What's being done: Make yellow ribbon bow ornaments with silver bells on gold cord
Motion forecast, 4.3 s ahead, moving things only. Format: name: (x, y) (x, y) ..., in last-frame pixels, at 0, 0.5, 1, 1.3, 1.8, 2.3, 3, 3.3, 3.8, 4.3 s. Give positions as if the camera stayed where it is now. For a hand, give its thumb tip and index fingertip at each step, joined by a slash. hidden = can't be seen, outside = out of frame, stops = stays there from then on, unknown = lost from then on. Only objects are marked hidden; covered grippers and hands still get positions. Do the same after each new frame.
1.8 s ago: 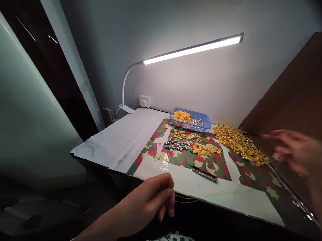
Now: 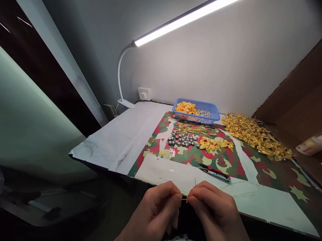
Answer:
left hand: (183, 192)/(178, 214) (180, 203)/(180, 213) (180, 197)/(173, 221) (179, 188)/(172, 214) (185, 192)/(188, 196) (192, 196)/(187, 209) (184, 198)/(182, 214) (185, 192)/(176, 220) (172, 185)/(168, 193) (196, 208)/(199, 227)
right hand: (191, 197)/(188, 211) (194, 203)/(188, 214) (190, 203)/(192, 218) (184, 207)/(181, 200) (192, 196)/(188, 203) (191, 196)/(185, 204) (196, 200)/(188, 207) (194, 201)/(186, 193) (191, 196)/(183, 201) (195, 190)/(189, 198)

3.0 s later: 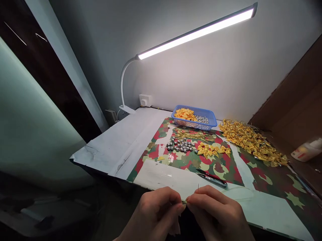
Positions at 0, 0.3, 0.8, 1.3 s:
left hand: (182, 202)/(179, 218) (182, 195)/(174, 223) (170, 187)/(166, 196) (193, 211)/(195, 230)
right hand: (193, 203)/(185, 211) (191, 205)/(184, 196) (189, 200)/(181, 206) (193, 194)/(186, 200)

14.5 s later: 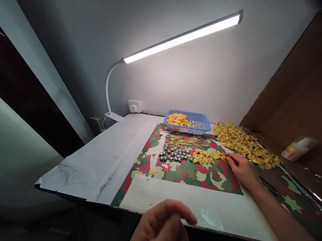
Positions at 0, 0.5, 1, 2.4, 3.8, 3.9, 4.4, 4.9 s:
yellow ribbon bow: (221, 156) (220, 154) (210, 180) (213, 179) (205, 208) (205, 206) stops
right hand: (225, 155)/(224, 156) (219, 156)/(222, 157) (221, 182)/(215, 180) (221, 174)/(218, 190) (210, 193)/(205, 216) (213, 192)/(203, 201) (206, 208)/(201, 211) (206, 210)/(199, 211)

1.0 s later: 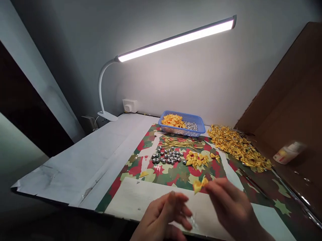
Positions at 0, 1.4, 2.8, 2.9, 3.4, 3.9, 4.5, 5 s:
yellow ribbon bow: (201, 185) (203, 185) (193, 216) stops
right hand: (212, 187)/(205, 185) (212, 180)/(208, 196) (199, 199)/(193, 224) (202, 198)/(193, 207) (195, 216)/(190, 218) (195, 218)/(188, 219) (195, 218)/(187, 217) (195, 218)/(187, 214)

